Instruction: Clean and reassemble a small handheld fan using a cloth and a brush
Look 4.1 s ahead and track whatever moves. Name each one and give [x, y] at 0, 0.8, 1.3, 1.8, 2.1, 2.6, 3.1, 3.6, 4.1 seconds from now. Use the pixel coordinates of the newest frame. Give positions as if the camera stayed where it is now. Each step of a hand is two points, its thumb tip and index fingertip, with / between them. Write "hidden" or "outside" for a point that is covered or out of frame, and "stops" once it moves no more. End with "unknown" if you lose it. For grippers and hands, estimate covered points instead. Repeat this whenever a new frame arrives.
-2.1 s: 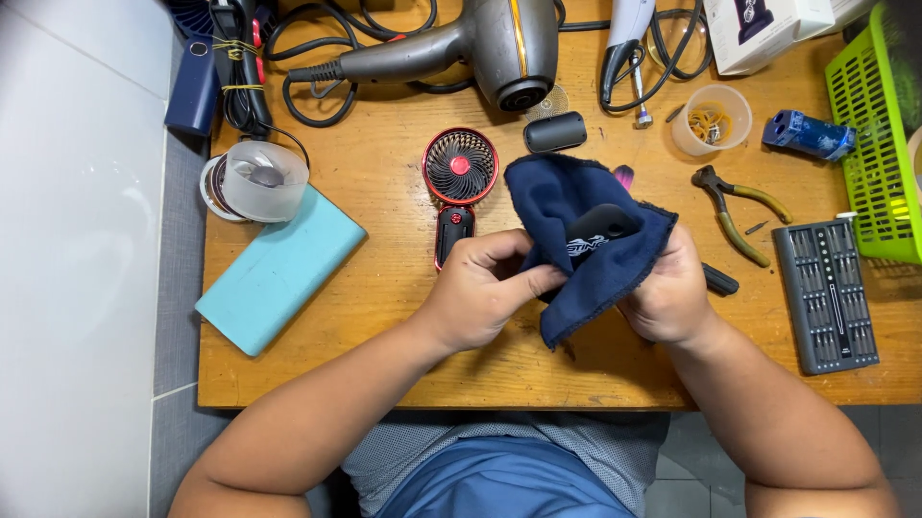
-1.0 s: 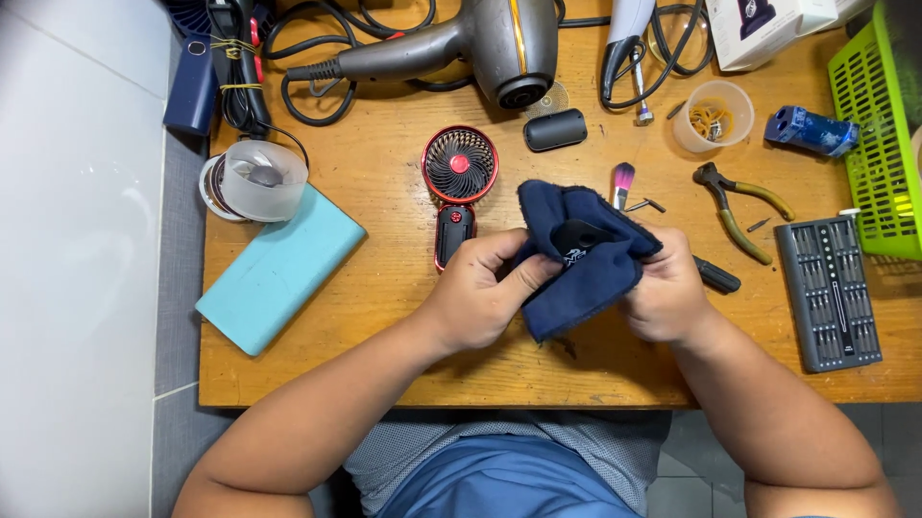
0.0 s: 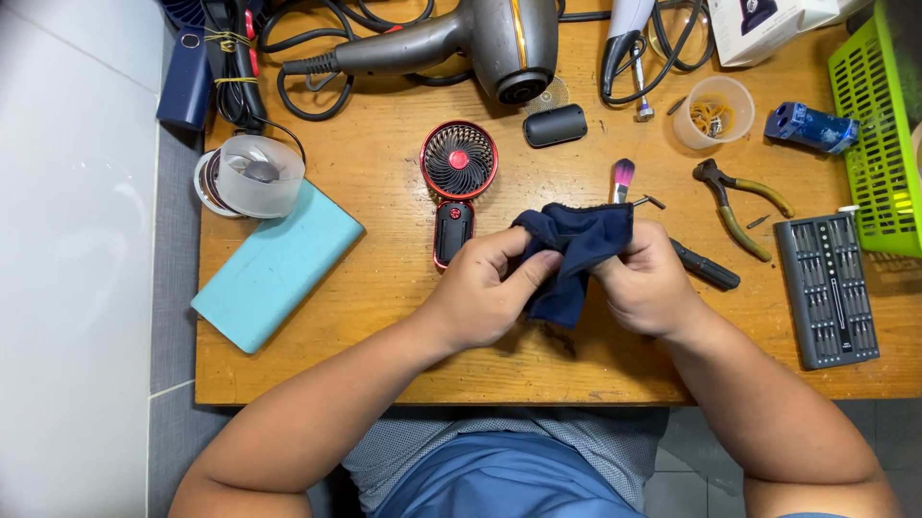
navy blue cloth: [572, 252] [566, 264] [571, 256] [585, 248] [596, 249] [603, 242] [611, 295] [613, 256] [720, 173]
black fan cover with white logo: hidden hidden hidden [573, 233] [561, 233] [602, 220] [546, 290] [555, 262] [519, 215]
left hand: [554, 251]/[559, 266] [553, 243]/[551, 270] [546, 256]/[550, 246] [544, 246]/[545, 230] [547, 257]/[543, 245] [541, 274]/[564, 232] [538, 321]/[560, 254] [560, 299]/[568, 238] [514, 230]/[515, 165]
right hand: [568, 245]/[557, 248] [550, 282]/[562, 278] [570, 275]/[571, 250] [575, 269]/[578, 266] [570, 257]/[579, 253] [641, 200]/[618, 230] [580, 314]/[561, 297] [553, 307]/[561, 285] [720, 167]/[728, 186]

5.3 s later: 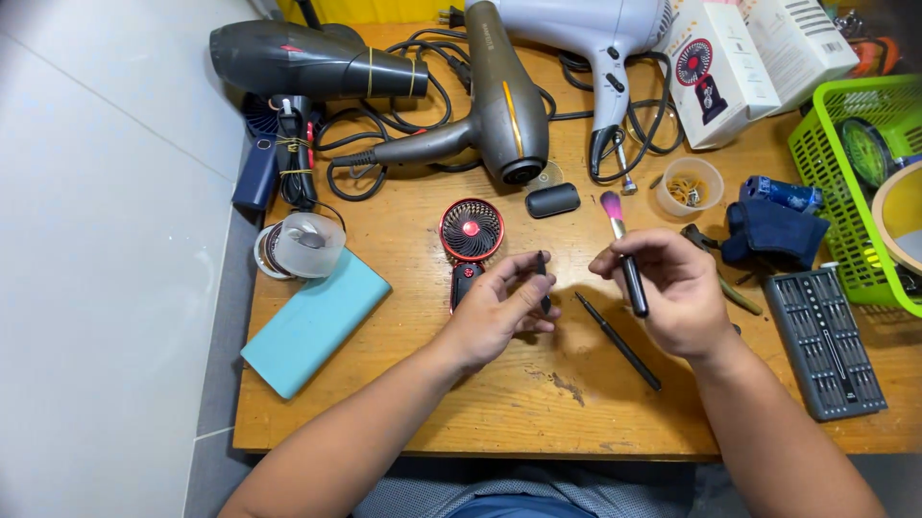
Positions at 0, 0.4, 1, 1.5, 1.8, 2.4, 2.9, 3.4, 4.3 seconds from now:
pink-bristled brush: [624, 252] [596, 281] [594, 284] [618, 282] [616, 283] [620, 289] [604, 313] [620, 276] [629, 286]
left hand: [543, 281]/[546, 256] [530, 263]/[554, 272] [531, 268]/[552, 276] [537, 278]/[559, 272] [535, 277]/[558, 270] [531, 274]/[557, 256] [528, 274]/[546, 244] [523, 278]/[551, 257] [535, 286]/[564, 274]
right hand: [605, 275]/[610, 248] [590, 278]/[580, 271] [584, 281]/[575, 275] [616, 279]/[602, 275] [613, 280]/[601, 273] [623, 289]/[604, 281] [595, 306]/[585, 312] [630, 277]/[611, 267] [636, 294]/[616, 278]

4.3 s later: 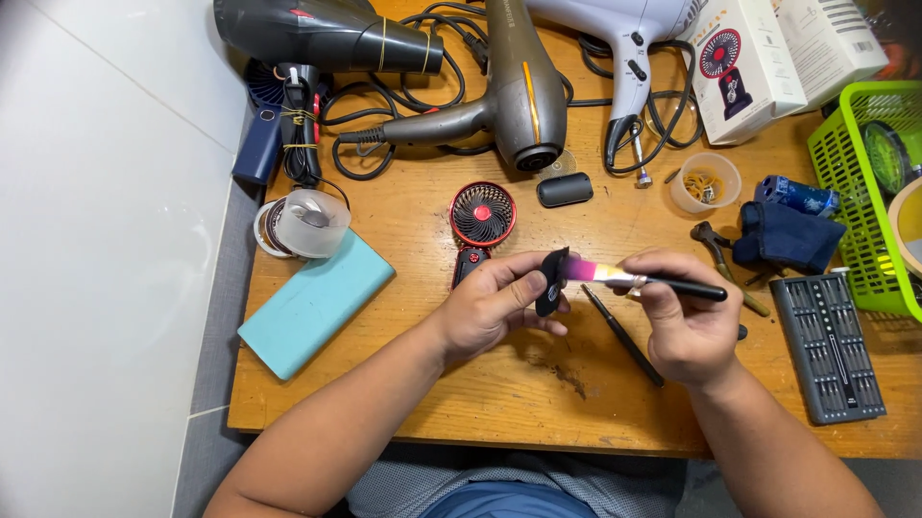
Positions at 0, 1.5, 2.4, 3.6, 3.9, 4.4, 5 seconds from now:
black fan cover with white logo: [550, 282] [532, 302] [546, 286] [545, 263] [546, 263] [554, 271] [558, 281]
pink-bristled brush: [644, 281] [603, 289] [613, 294] [607, 306] [605, 299] [625, 283] [642, 291]
left hand: [544, 276]/[572, 265] [542, 275]/[560, 298] [544, 268]/[570, 273] [537, 267]/[557, 234] [539, 268]/[558, 234] [552, 277]/[568, 244] [557, 292]/[569, 259]
right hand: [650, 289]/[628, 271] [594, 292]/[586, 284] [602, 291]/[593, 290] [589, 303]/[582, 303] [590, 294]/[583, 297] [618, 287]/[607, 274] [638, 290]/[620, 280]

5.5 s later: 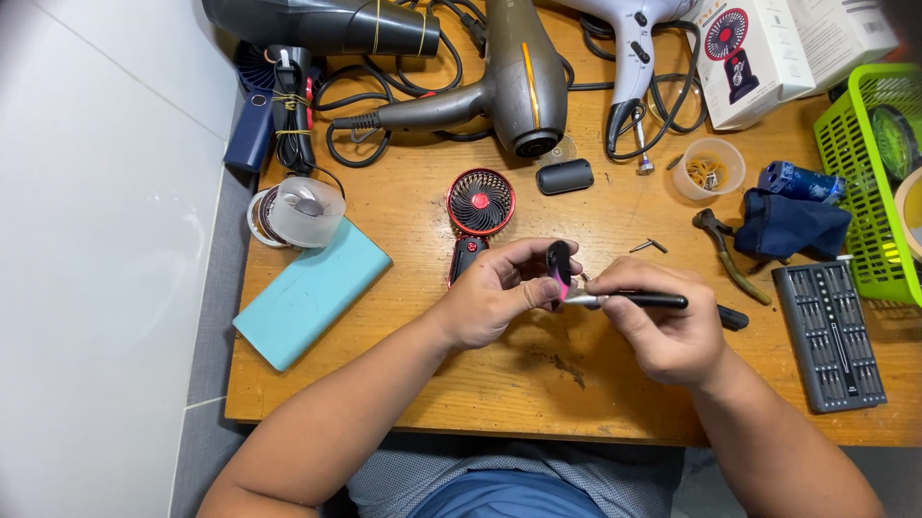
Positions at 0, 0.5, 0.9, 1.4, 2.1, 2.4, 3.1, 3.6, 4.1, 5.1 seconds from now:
pink-bristled brush: [621, 299] [650, 279] [634, 280] [617, 301] [618, 304] [613, 306] [614, 301] [631, 276] [627, 295] [629, 273]
left hand: [562, 282]/[574, 250] [563, 289]/[579, 257] [556, 280]/[570, 248] [545, 264]/[559, 231] [544, 275]/[560, 243] [550, 282]/[567, 249] [549, 271]/[561, 232] [554, 278]/[565, 238] [544, 266]/[555, 230] [550, 272]/[556, 232]
right hand: [604, 297]/[592, 298] [656, 276]/[628, 272] [634, 281]/[613, 275] [610, 289]/[600, 304] [609, 299]/[596, 302] [603, 298]/[588, 305] [599, 293]/[589, 298] [621, 281]/[610, 265] [616, 288]/[600, 290] [625, 277]/[614, 259]

